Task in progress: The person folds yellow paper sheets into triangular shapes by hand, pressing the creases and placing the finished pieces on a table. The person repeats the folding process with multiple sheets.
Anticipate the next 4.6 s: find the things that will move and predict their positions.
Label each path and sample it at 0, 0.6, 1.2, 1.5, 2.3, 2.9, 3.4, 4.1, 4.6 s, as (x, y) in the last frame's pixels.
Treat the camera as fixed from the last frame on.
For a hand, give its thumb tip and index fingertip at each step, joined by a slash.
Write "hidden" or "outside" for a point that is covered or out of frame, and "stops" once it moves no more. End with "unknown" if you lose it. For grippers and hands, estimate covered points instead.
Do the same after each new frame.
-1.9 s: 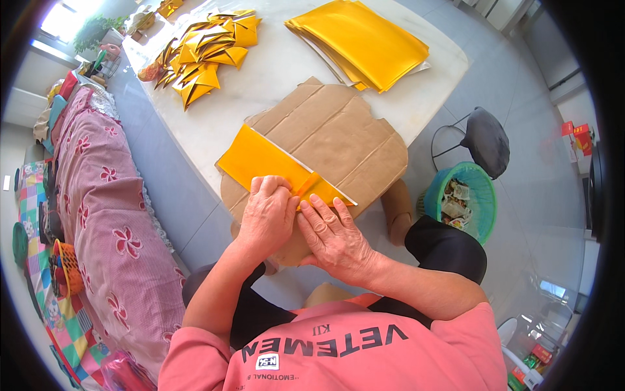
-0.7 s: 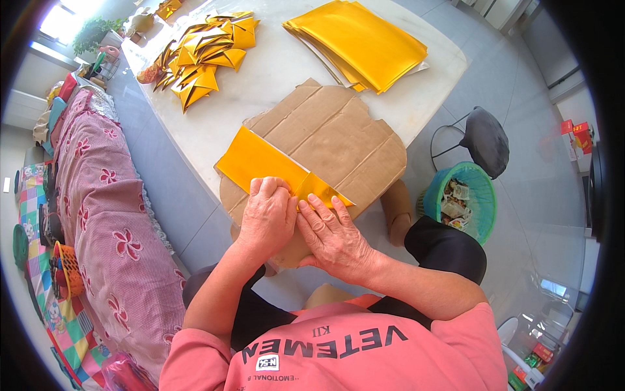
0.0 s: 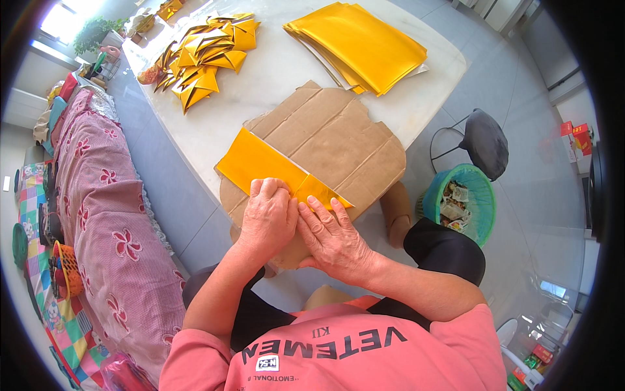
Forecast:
left hand: (291, 201)/(288, 199) (294, 206)/(307, 183) (295, 208)/(306, 181) (295, 207)/(306, 181) (294, 206)/(305, 180) (295, 203)/(309, 178) (301, 205)/(311, 178) (329, 243)/(304, 199) (312, 248)/(279, 209)

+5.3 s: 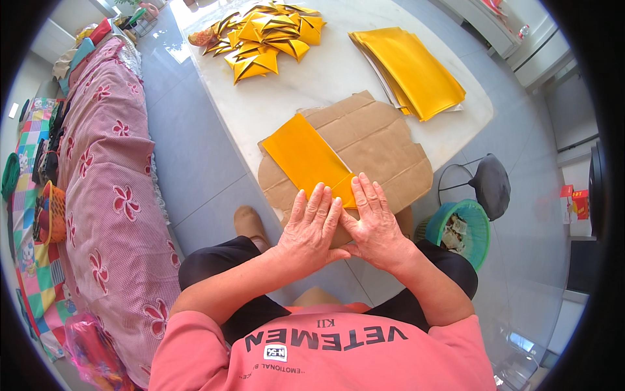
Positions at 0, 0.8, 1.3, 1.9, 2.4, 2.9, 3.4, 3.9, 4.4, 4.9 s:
yellow foil paper sheet: (311, 164) (317, 168) (350, 177) (363, 188) (351, 190) (326, 194) stops
left hand: (342, 257)/(336, 201) (343, 259)/(337, 204) (333, 252)/(349, 215) (340, 207)/(332, 216) (291, 185)/(299, 183) (287, 153)/(295, 147) (302, 164)/(320, 151) (309, 172)/(326, 158) (314, 227)/(325, 199) (319, 217)/(327, 193)
right hand: (339, 246)/(336, 203) (384, 247)/(389, 201) (382, 226)/(373, 215) (336, 244)/(344, 231) (387, 200)/(388, 168) (355, 226)/(360, 184) (362, 224)/(353, 204) (349, 233)/(342, 217) (352, 236)/(346, 221) (337, 222)/(346, 167)

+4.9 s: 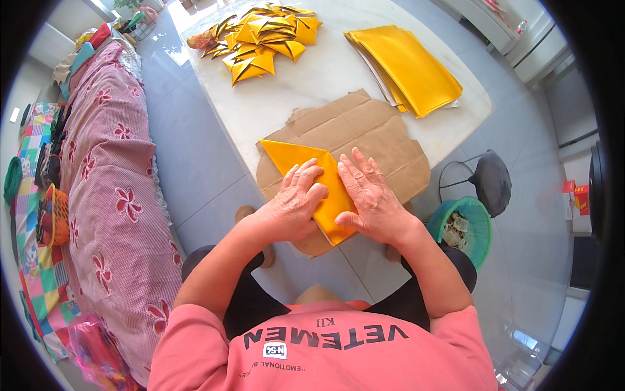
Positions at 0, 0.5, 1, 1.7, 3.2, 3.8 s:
yellow foil paper sheet: (324, 188) (325, 190) (323, 188) (328, 182) (325, 175) (323, 174)
left hand: (317, 215)/(325, 191) (320, 217)/(326, 192) (311, 217)/(338, 190) (310, 206)/(333, 183) (327, 196)/(319, 196) (326, 190)/(318, 183)
right hand: (334, 220)/(342, 165) (331, 218)/(334, 167) (359, 259)/(356, 208) (369, 225)/(369, 201) (354, 204)/(356, 185) (314, 250)/(325, 207)

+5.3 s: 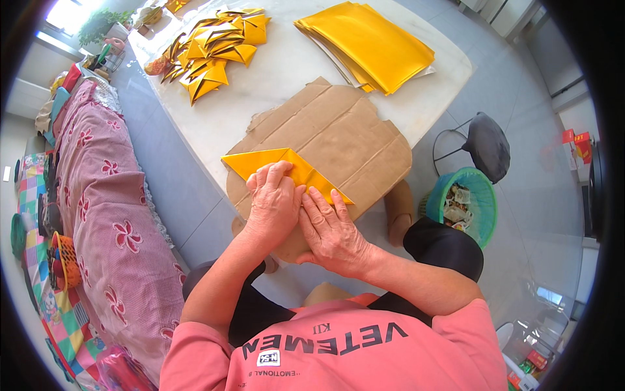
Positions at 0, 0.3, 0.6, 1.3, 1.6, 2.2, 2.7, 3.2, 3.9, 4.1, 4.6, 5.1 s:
yellow foil paper sheet: (296, 176) (297, 177) (298, 177) (299, 176) (298, 174) (297, 174) (295, 170) (291, 170) (282, 172) stops
left hand: (298, 190)/(293, 178) (298, 190)/(292, 177) (299, 189)/(293, 178) (299, 189)/(293, 176) (300, 189)/(294, 175) (300, 188)/(295, 178) (302, 190)/(304, 175) (301, 195)/(311, 173) (329, 230)/(312, 192) (328, 231)/(306, 193) (305, 232)/(278, 198) (308, 229)/(297, 195)
right hand: (299, 258)/(300, 206) (300, 259)/(301, 208) (302, 258)/(301, 208) (307, 256)/(303, 209) (312, 255)/(309, 210) (323, 249)/(321, 208) (318, 244)/(319, 205) (308, 235)/(317, 190) (309, 233)/(314, 182) (309, 233)/(314, 184) (309, 233)/(314, 182) (317, 218)/(315, 183)

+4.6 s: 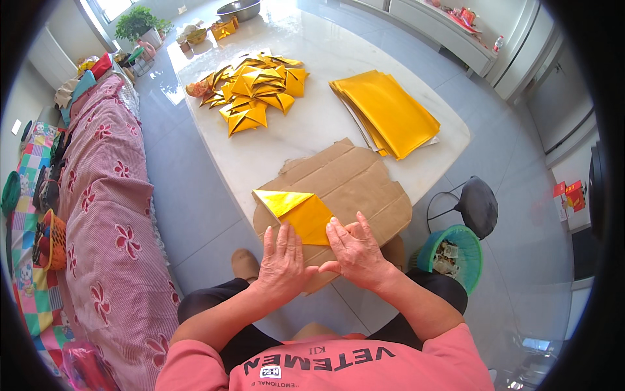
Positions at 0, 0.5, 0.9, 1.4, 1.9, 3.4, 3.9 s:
yellow foil paper sheet: (304, 215) (303, 214) (304, 214) (304, 214) (306, 214) (305, 217) (313, 243)
left hand: (313, 268)/(295, 235) (317, 266)/(313, 234) (328, 274)/(318, 240) (330, 282)/(312, 241) (329, 278)/(315, 242) (314, 258)/(290, 238) (292, 230)/(289, 219)
right hand: (319, 269)/(330, 225) (326, 256)/(330, 226) (329, 260)/(328, 231) (330, 278)/(320, 242) (331, 280)/(329, 245) (333, 278)/(340, 244) (344, 274)/(352, 269)

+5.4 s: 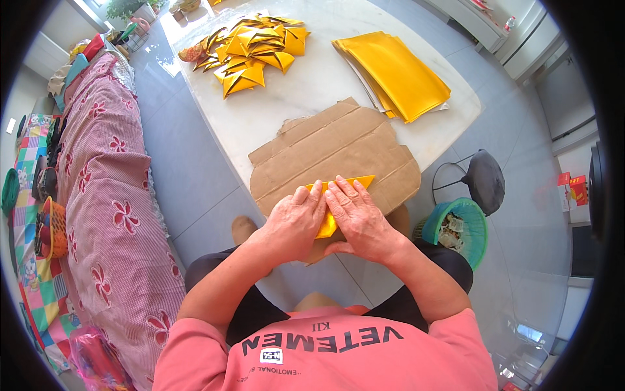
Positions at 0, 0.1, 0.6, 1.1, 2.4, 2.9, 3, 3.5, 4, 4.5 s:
left hand: (329, 239)/(323, 194) (328, 236)/(324, 192) (309, 229)/(316, 192) (306, 230)/(310, 198) (300, 195)/(294, 194) (297, 191)/(293, 189) (297, 190)/(295, 189) (293, 192)/(294, 193) stops
right hand: (328, 247)/(329, 195) (329, 247)/(331, 194) (355, 223)/(375, 176) (351, 219)/(348, 206) (345, 203)/(347, 199) stops

